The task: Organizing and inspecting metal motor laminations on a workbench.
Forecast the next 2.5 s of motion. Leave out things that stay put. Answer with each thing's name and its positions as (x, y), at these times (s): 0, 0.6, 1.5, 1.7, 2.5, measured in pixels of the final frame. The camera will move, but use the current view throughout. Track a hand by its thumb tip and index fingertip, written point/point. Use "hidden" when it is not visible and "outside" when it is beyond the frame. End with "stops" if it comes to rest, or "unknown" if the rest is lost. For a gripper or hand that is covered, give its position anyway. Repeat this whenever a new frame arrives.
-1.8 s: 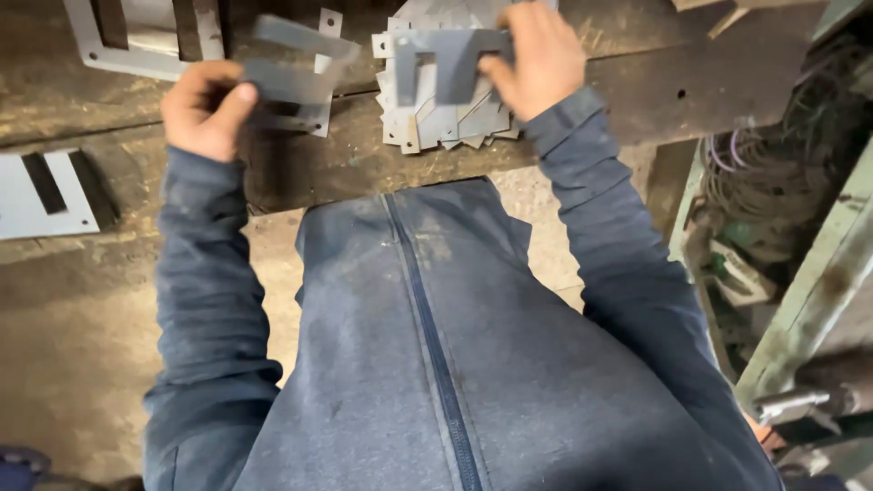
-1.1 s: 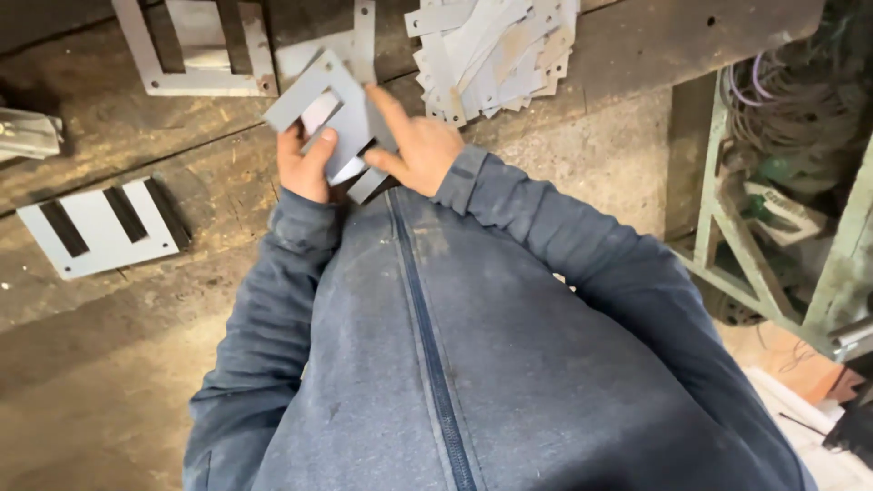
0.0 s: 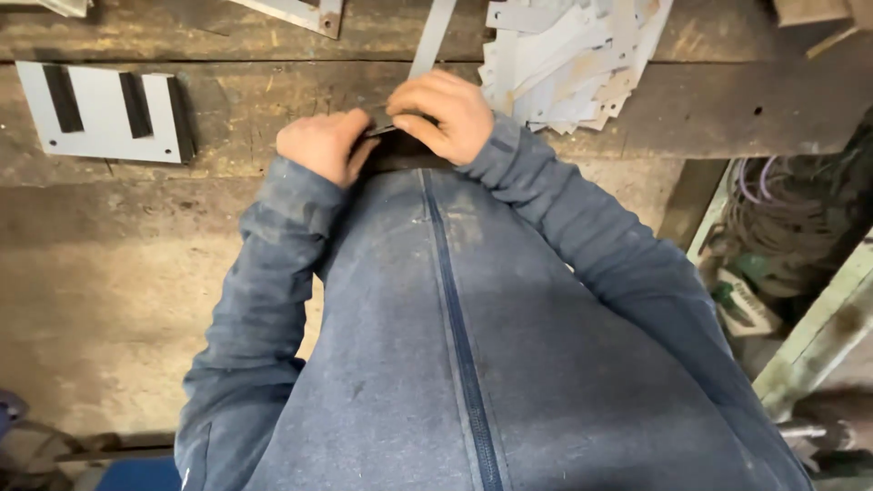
bunch of E-shaped steel laminations: (381, 130) (377, 150) (358, 146) (355, 142) (202, 124)
left hand: (376, 141)/(356, 134) (357, 159)/(353, 149) (313, 168)/(311, 147) (309, 167)/(311, 138) (160, 150)/(122, 128)
right hand: (400, 132)/(394, 98) (400, 152)/(408, 133) (393, 137)/(389, 124) (391, 135)/(387, 122) (262, 132)/(268, 117)

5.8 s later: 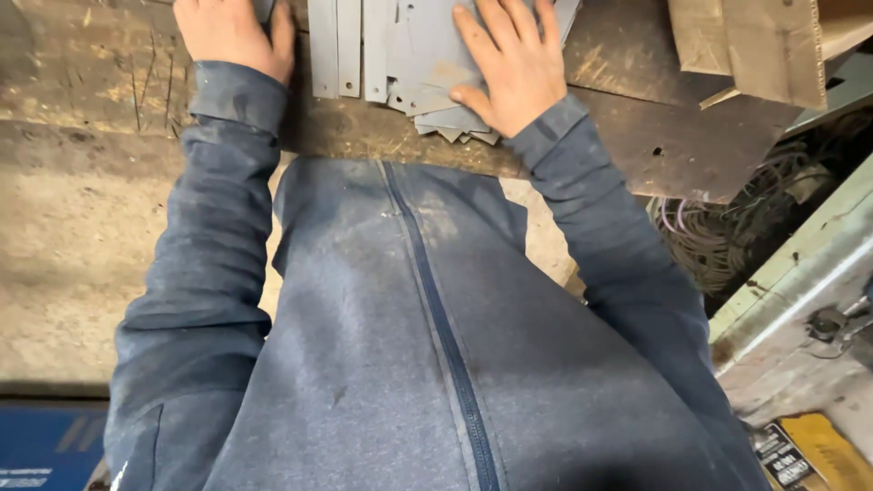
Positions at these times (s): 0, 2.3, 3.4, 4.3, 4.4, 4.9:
bunch of narrow steel strips: (382, 41) (327, 37) hidden hidden hidden hidden
bunch of E-shaped steel laminations: hidden hidden hidden (438, 25) (434, 25) (390, 78)
left hand: (276, 27)/outside (319, 75)/(304, 35) outside (410, 27)/outside (405, 32)/outside (365, 109)/(329, 51)
right hand: (457, 97)/(464, 14) (348, 53)/outside (635, 13)/outside (469, 101)/(526, 2) (466, 102)/(522, 4) (451, 98)/(504, 14)

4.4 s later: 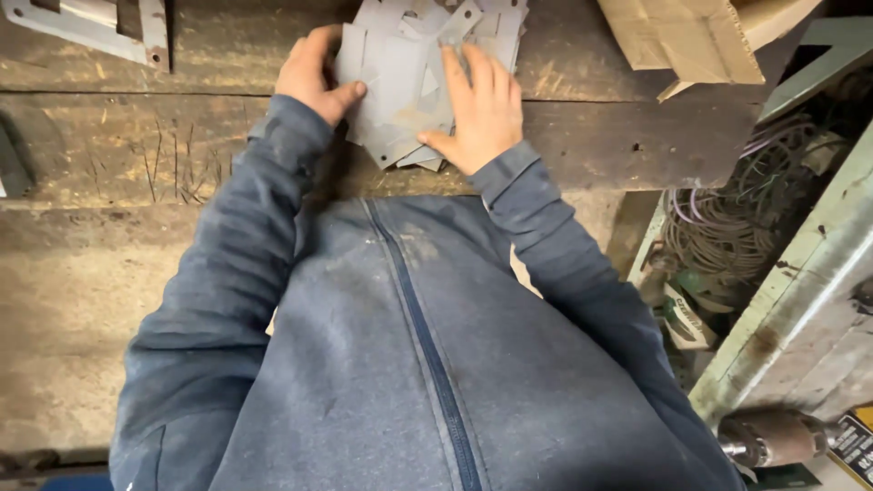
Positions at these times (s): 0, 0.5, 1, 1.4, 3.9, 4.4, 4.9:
bunch of E-shaped steel laminations: (386, 75) (356, 127) (320, 149) (235, 175) (241, 132) (257, 116) (248, 119)
few E-shaped steel laminations: hidden hidden hidden hidden hidden (409, 116) (378, 99)
left hand: (361, 86)/(341, 31) (337, 158)/(298, 114) (267, 168)/(259, 145) (173, 182)/(180, 165) (194, 143)/(194, 136) (218, 131)/(219, 119) (198, 111)/(210, 104)
right hand: (422, 137)/(451, 46) (409, 136)/(437, 58) (365, 146)/(389, 97) (287, 175)/(283, 162) unknown

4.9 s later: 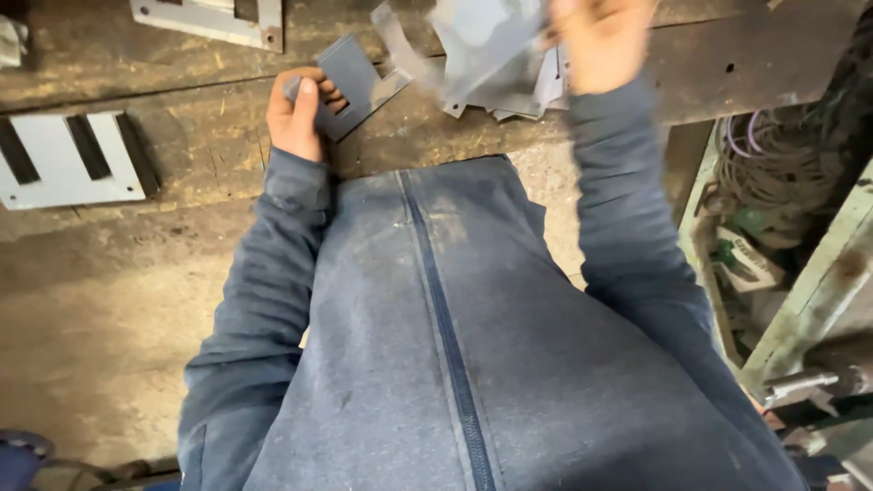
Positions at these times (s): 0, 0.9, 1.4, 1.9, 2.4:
bunch of E-shaped steel laminations: (349, 85) (347, 92) (333, 77) (333, 84) (337, 102)
few E-shaped steel laminations: (475, 44) (387, 58) (418, 30) (384, 40) hidden
left hand: (304, 82)/(312, 75) (327, 130)/(317, 108) (302, 105)/(293, 94) (309, 134)/(294, 95) (301, 124)/(293, 126)
right hand: (518, 17)/outside (404, 55)/(418, 1) (444, 33)/(459, 10) (393, 59)/(400, 5) (389, 70)/(381, 45)

